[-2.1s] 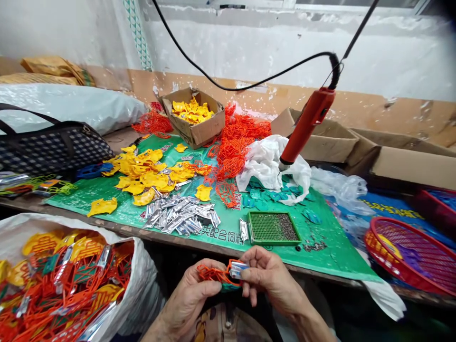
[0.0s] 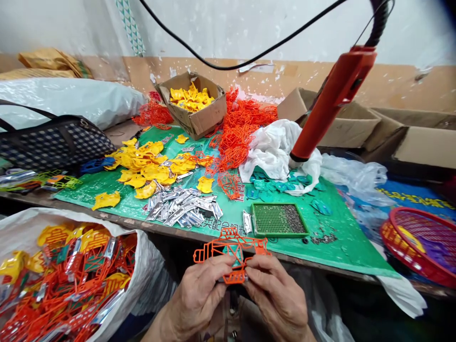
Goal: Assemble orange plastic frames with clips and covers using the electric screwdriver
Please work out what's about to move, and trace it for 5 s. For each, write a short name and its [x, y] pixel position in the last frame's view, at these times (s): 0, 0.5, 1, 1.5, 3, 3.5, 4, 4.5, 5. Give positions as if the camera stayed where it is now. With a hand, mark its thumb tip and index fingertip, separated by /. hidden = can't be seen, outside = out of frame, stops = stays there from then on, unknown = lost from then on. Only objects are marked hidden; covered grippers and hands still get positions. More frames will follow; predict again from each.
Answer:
orange plastic frame with teal cover and silver clips: [232, 253] [231, 254] [230, 248] [232, 247] [232, 297] [239, 285] [235, 261] [234, 255] [238, 257]
red electric screwdriver: [332, 105] [332, 105] [332, 105] [332, 105] [332, 105] [325, 105] [309, 124] [337, 103] [313, 153]
left hand: [224, 281]/[238, 272] [223, 284]/[239, 274] [221, 274]/[235, 267] [216, 270]/[220, 261] [236, 307]/[237, 315] [240, 290]/[248, 287] [238, 259]/[244, 250] [240, 247]/[244, 239] [240, 254]/[244, 244]
right hand: [246, 281]/[241, 275] [246, 283]/[240, 276] [246, 273]/[234, 265] [245, 272]/[238, 259] [228, 307]/[232, 298] [295, 145]/[314, 122] [273, 156]/[282, 139] [289, 138]/[300, 129] [276, 170]/[286, 167]

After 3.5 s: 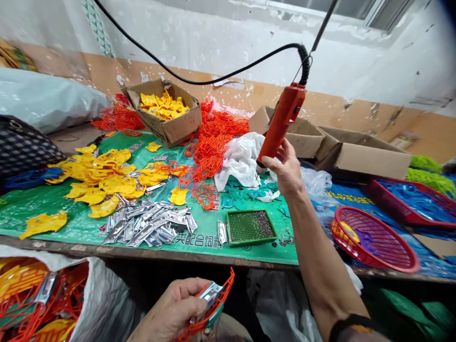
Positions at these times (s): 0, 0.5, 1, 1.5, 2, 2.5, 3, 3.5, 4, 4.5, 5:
orange plastic frame with teal cover and silver clips: [212, 305] [208, 279] [208, 272] [212, 274] [213, 271] [213, 270] [224, 285] [223, 291] [220, 300] [220, 300] [222, 295]
red electric screwdriver: [281, 126] [268, 142] [285, 128] [274, 166] [268, 168] [267, 168] [268, 169] [257, 209] hidden hidden hidden
left hand: [213, 310]/[221, 305] [210, 276]/[217, 265] [213, 262]/[218, 252] [213, 270]/[218, 258] [215, 264]/[218, 255] [216, 263]/[218, 255] [228, 290]/[232, 287] [224, 303]/[234, 293] [222, 313]/[232, 305] [226, 306]/[234, 303] [231, 301]/[236, 309]
right hand: [261, 159]/[276, 138] [243, 169]/[251, 153] [254, 154]/[264, 145] [247, 181]/[256, 178] [243, 183]/[250, 183] [243, 183]/[251, 182] [244, 183]/[253, 179] [262, 222]/[272, 184] [251, 261]/[261, 207] [241, 264]/[254, 210] [240, 262]/[253, 220]

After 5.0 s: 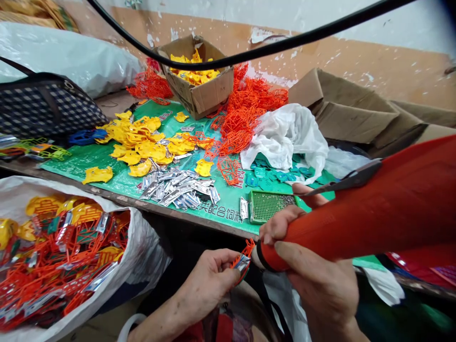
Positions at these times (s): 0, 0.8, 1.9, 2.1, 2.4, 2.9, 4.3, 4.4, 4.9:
orange plastic frame with teal cover and silver clips: [241, 262] [247, 263] [248, 265] [249, 268] [243, 287] [244, 294] [247, 301] [248, 304] [249, 305]
red electric screwdriver: [363, 215] [380, 226] [376, 230] [378, 229] [389, 239] [406, 241] [405, 268] [406, 267] [406, 277]
left hand: [250, 270]/[253, 277] [247, 277]/[252, 285] [248, 285]/[257, 287] [255, 281]/[260, 283] [252, 285]/[252, 287] [245, 277]/[246, 273] [245, 281]/[249, 280] [245, 283]/[249, 281] [246, 285]/[254, 282]
right hand: [275, 239]/[294, 199] [273, 242]/[285, 242] [268, 243]/[278, 245] [270, 242]/[282, 244] [275, 251]/[287, 249] [328, 286]/[327, 211] [358, 328]/[348, 242] [360, 327]/[346, 242] unknown

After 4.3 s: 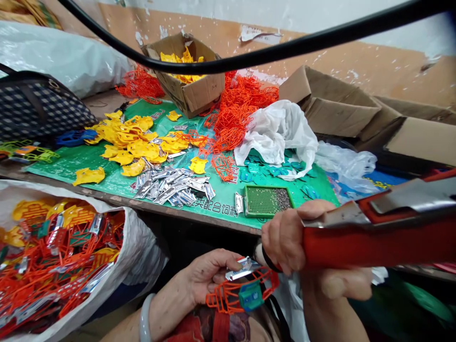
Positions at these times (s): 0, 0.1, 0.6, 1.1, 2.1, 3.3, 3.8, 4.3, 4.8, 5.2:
orange plastic frame with teal cover and silver clips: [244, 289] [244, 292] [245, 293] [244, 289] [240, 280] [240, 268] [239, 265] [243, 262] [235, 246] [227, 242]
red electric screwdriver: [370, 234] [371, 234] [373, 243] [368, 237] [368, 233] [383, 174] [350, 145] [310, 145] stops
left hand: [241, 271]/[245, 269] [241, 273]/[245, 270] [242, 275]/[250, 272] [243, 275]/[247, 271] [250, 279]/[254, 278] [245, 272]/[244, 268] [246, 268]/[246, 268] [243, 271]/[238, 281] [234, 252]/[234, 253] [226, 252]/[223, 249]
right hand: [335, 291]/[325, 217] [337, 291]/[323, 217] outside/[315, 227] [329, 254]/[309, 223] [301, 292]/[287, 223] [305, 207]/[318, 173] [292, 166]/[300, 165] [276, 155]/[283, 155] stops

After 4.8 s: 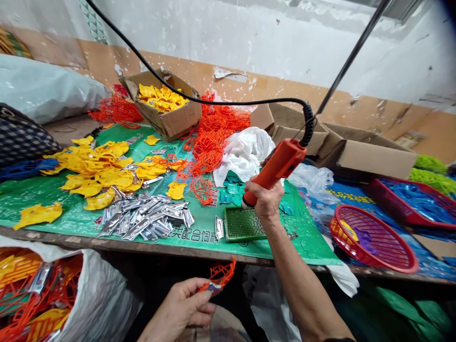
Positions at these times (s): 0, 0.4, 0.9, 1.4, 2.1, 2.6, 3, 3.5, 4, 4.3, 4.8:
orange plastic frame with teal cover and silver clips: [217, 279] [209, 275] [208, 273] [216, 279] [220, 285] [218, 286] [217, 286] [216, 286] [215, 286] [216, 286] [215, 297]
red electric screwdriver: [274, 172] [274, 171] [273, 172] [321, 179] [301, 224] [295, 227] [288, 229] [290, 233] [291, 237] [291, 235] [291, 250]
left hand: [215, 287]/[217, 289] [208, 288]/[205, 285] [201, 281]/[200, 275] [208, 280]/[212, 276] [220, 284]/[225, 280] [222, 285]/[225, 281] [222, 287]/[224, 282] [224, 284]/[225, 283] [223, 284]/[224, 282] [224, 284]/[225, 284] [227, 288]/[221, 291]
right hand: [248, 182]/[253, 180] [247, 182]/[253, 180] [247, 181]/[255, 181] [268, 206]/[278, 187] [230, 268]/[250, 223] [228, 268]/[238, 257] [224, 271]/[232, 262] [222, 271]/[231, 265] [223, 271]/[227, 268] [222, 270]/[229, 267] [215, 284]/[222, 276]

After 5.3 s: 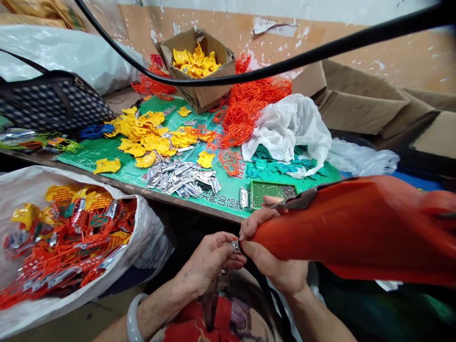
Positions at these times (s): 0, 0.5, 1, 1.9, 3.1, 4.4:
orange plastic frame with teal cover and silver clips: [236, 248] [241, 239] [228, 239] [229, 242] [237, 243] [234, 243]
red electric screwdriver: [349, 230] [368, 159] [335, 72] stops
left hand: [245, 242]/[244, 244] [239, 247]/[240, 235] [232, 264]/[244, 230] [223, 260]/[235, 265] [230, 275]/[237, 267] [231, 272]/[233, 271]
right hand: [243, 237]/[255, 222] [292, 194]/[310, 178] [243, 255]/[227, 249] [250, 265]/[237, 265] [248, 271]/[238, 273] [246, 270]/[238, 270]

